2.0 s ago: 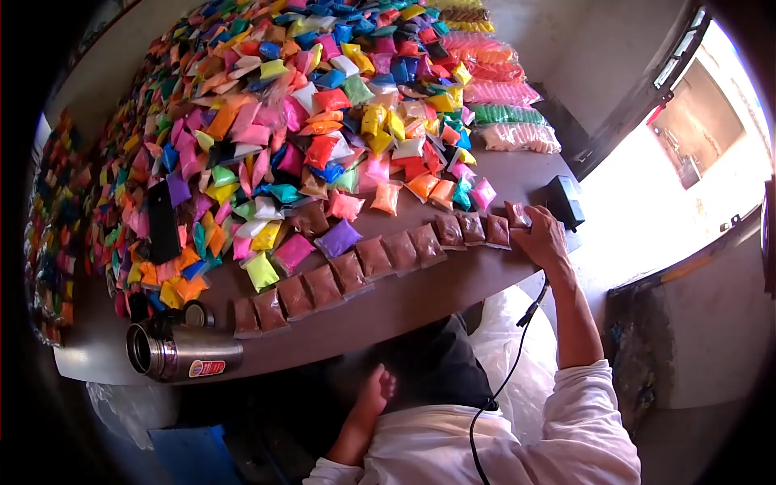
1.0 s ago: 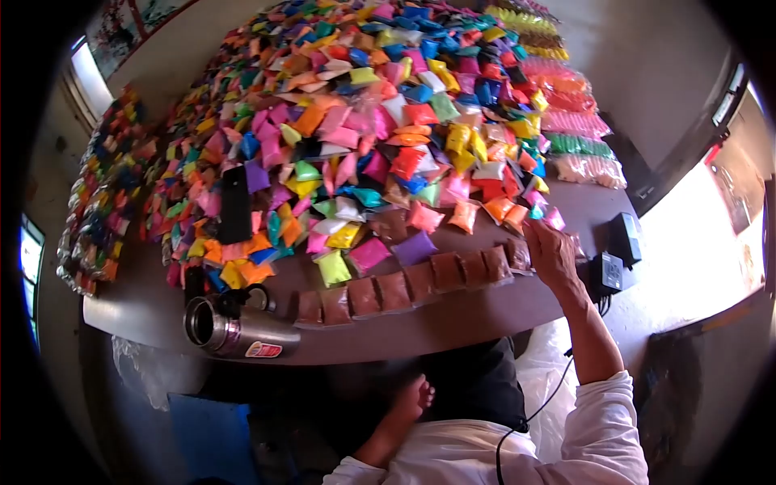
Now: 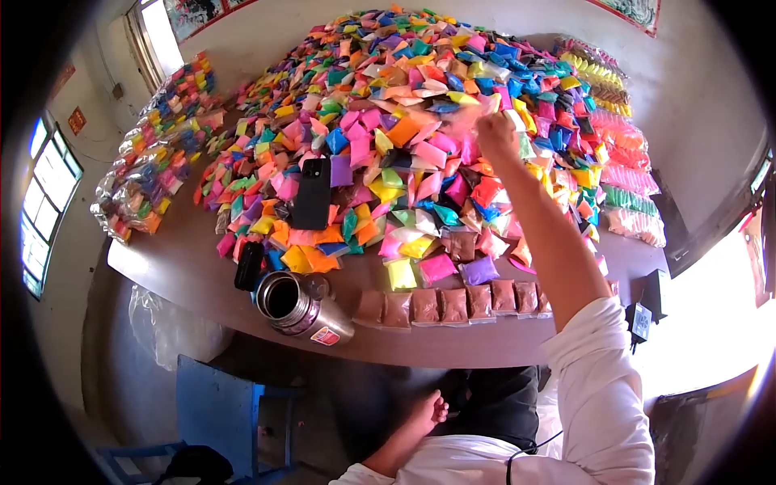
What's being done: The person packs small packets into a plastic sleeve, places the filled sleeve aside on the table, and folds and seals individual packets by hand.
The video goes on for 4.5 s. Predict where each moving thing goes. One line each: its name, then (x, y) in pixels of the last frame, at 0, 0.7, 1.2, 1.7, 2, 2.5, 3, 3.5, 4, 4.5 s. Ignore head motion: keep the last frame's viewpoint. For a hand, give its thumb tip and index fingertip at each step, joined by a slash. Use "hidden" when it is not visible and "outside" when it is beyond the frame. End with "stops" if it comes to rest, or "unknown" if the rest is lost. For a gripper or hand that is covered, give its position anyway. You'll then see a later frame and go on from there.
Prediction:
clear plastic sleeve: (458, 124) (508, 74) (592, 124) (508, 353) (510, 398) (497, 415) (513, 412) (504, 440) (508, 453) (543, 429)
left hand: (437, 390)/(439, 402) (439, 391)/(439, 402) (447, 390)/(446, 402) (446, 391)/(454, 411) (434, 396)/(465, 415) (423, 417)/(431, 437) (436, 428)/(431, 446) (459, 433)/(450, 452) (484, 436)/(470, 453) (462, 422)/(460, 438)
right hand: (480, 117)/(479, 125) (538, 52)/(538, 51) (636, 136)/(629, 144) (580, 366)/(577, 356) (574, 397)/(571, 394) (560, 412)/(554, 413) (592, 391)/(590, 371) (517, 460)/(530, 429) (506, 437)/(506, 422) (595, 381)/(595, 361)

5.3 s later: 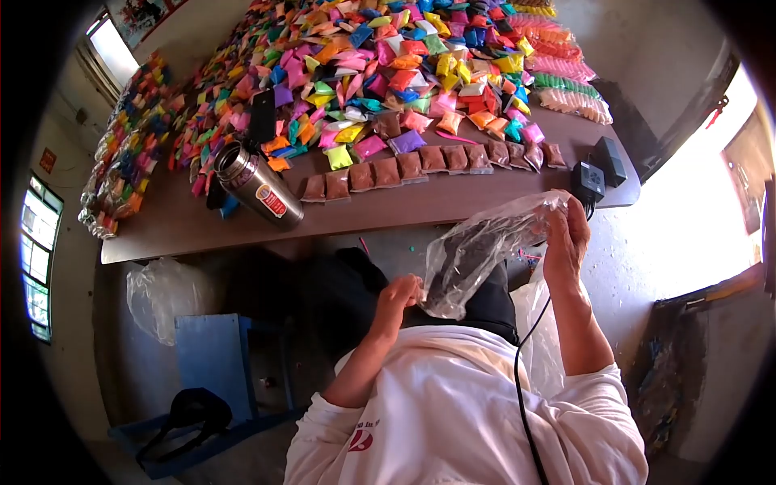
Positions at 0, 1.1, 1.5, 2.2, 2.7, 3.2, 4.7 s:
clear plastic sleeve: (485, 246) (464, 286) (457, 304) (461, 301) (464, 302) (450, 282) (471, 192)
left hand: (408, 277)/(417, 293) (423, 279)/(426, 305) (422, 286)/(424, 310) (430, 284)/(438, 296) (437, 286)/(442, 299) (426, 274)/(433, 290) (390, 174)/(395, 193)
right hand: (555, 208)/(551, 193) (485, 266)/(480, 242) (447, 274)/(448, 271) (443, 267)/(444, 261) (441, 257)/(441, 253) (456, 263)/(461, 258) (417, 226)/(411, 219)

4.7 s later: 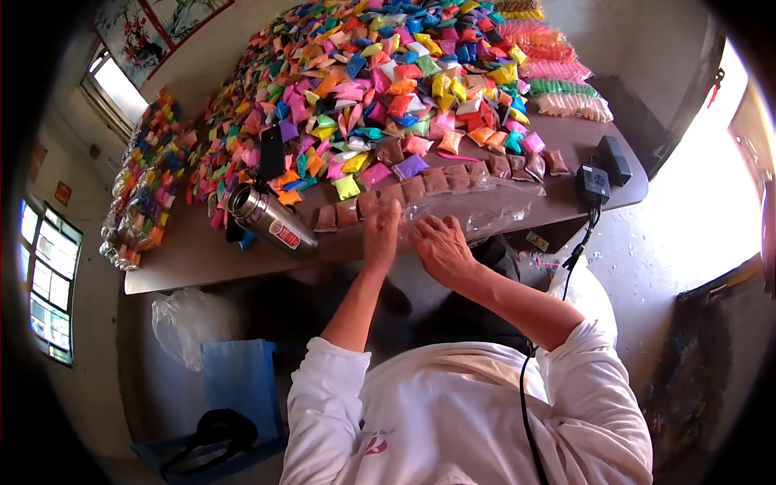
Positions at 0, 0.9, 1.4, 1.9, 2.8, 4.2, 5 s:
clear plastic sleeve: (473, 211) (457, 215) (453, 211) (469, 205) (466, 211) stops
brown packet: (555, 161) (555, 161) (555, 161) (555, 161) (555, 161) (555, 160) (534, 166)
left hand: (392, 201)/(400, 218) (400, 211)/(401, 220) (400, 212)/(399, 214) (400, 212)/(397, 208) (406, 221)/(402, 216) stops
right hand: (423, 249)/(418, 242) (481, 212)/(483, 212) (499, 214)/(495, 204) (419, 233)/(410, 220) (442, 225)/(442, 209) (561, 163)/(559, 151) (536, 179)/(539, 162)

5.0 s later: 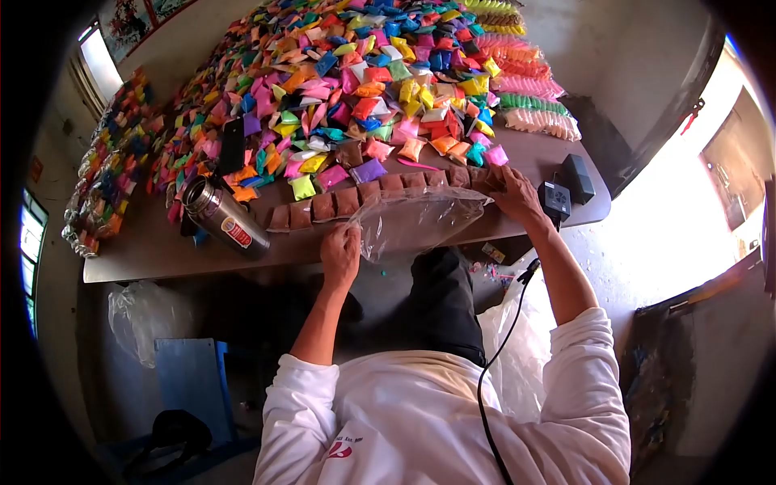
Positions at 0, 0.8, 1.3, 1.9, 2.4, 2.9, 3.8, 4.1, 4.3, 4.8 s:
brown packet: (495, 179) (498, 179) (517, 172) (376, 223) (364, 238) (366, 239) (374, 239) stops
brown packet: (483, 179) (492, 183) (504, 177) (373, 228) (363, 240) (367, 241) (383, 238) stops
brown packet: (475, 179) (475, 179) (475, 179) (475, 179) (475, 179) (475, 179) (475, 179) (476, 177) (477, 175) (460, 174)
left hand: (354, 227)/(355, 230) (356, 230)/(355, 229) (356, 229)/(355, 229) (354, 226)/(356, 227) (350, 222)/(357, 228) (360, 221)/(365, 235) (366, 224)/(368, 236) stops
right hand: (496, 193)/(500, 176) (506, 183)/(507, 174) (527, 176)/(529, 168) (376, 224)/(389, 220) (367, 249)/(379, 231) (367, 244)/(372, 236) (499, 165)/(495, 155) (478, 193)/(471, 172) (491, 185)/(481, 167) (469, 191)/(458, 166)

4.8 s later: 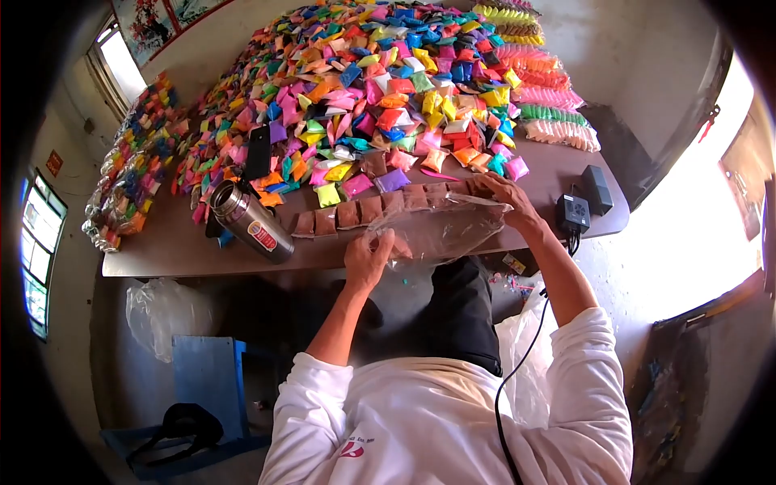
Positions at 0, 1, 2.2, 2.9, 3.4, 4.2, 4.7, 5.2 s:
brown packet: (481, 186) (406, 240) stops
brown packet: (477, 189) (412, 238) stops
brown packet: (458, 192) (458, 192) (457, 189) (440, 183) (482, 148) (429, 234) stops
brown packet: (436, 194) (436, 194) (436, 194) (433, 190) (477, 154) (435, 233) stops
left hand: (393, 231)/(395, 242) (388, 233)/(388, 234) (390, 235)/(386, 242) (391, 235)/(384, 247) stops
right hand: (489, 202)/(479, 177) (417, 247)/(421, 223) (468, 195)/(459, 176) (442, 196)/(434, 179) (474, 157)/(477, 142) (439, 222)/(445, 231) (437, 231)/(446, 239) (413, 162)/(420, 161)

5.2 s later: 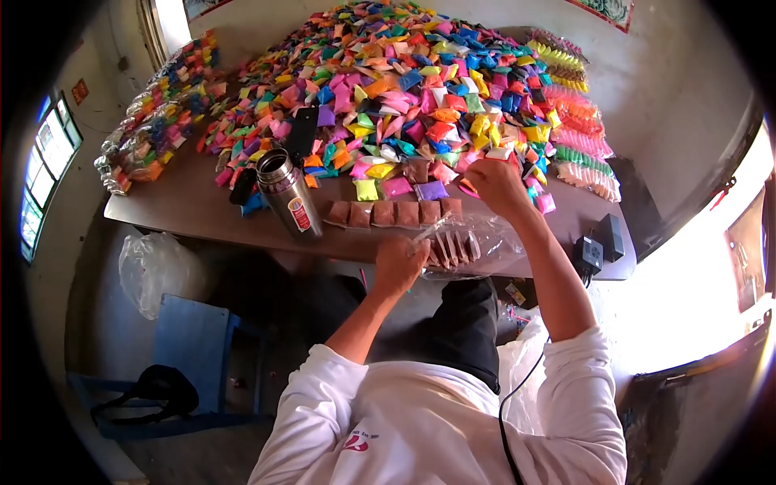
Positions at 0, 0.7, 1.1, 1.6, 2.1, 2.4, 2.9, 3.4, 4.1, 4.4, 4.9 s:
clear plastic sleeve: (468, 244) (463, 242) (464, 249) (462, 250) (478, 246) (474, 244) (476, 244) (472, 244) (453, 252) stops
brown packet: (451, 210) (450, 196) (430, 211) (435, 213) (513, 203) (495, 245) (481, 248) (480, 248) hidden hidden hidden
brown packet: (429, 213) (429, 213) (429, 213) (432, 217) (506, 207) (499, 247) (488, 247) (488, 247) hidden hidden hidden
brown packet: (407, 213) (407, 213) (407, 213) (407, 213) (407, 213) (407, 213) (407, 213) (407, 213) (405, 213) (404, 194) (388, 197)
right hand: (467, 177)/(472, 178) (446, 205)/(448, 187) (429, 219)/(422, 206) (437, 221)/(431, 213) (516, 213)/(515, 217) (493, 243)/(497, 255) (485, 245)/(491, 245) (497, 243)/(497, 246) (409, 231)/(408, 214) (404, 222)/(400, 204) (387, 214)/(389, 197)

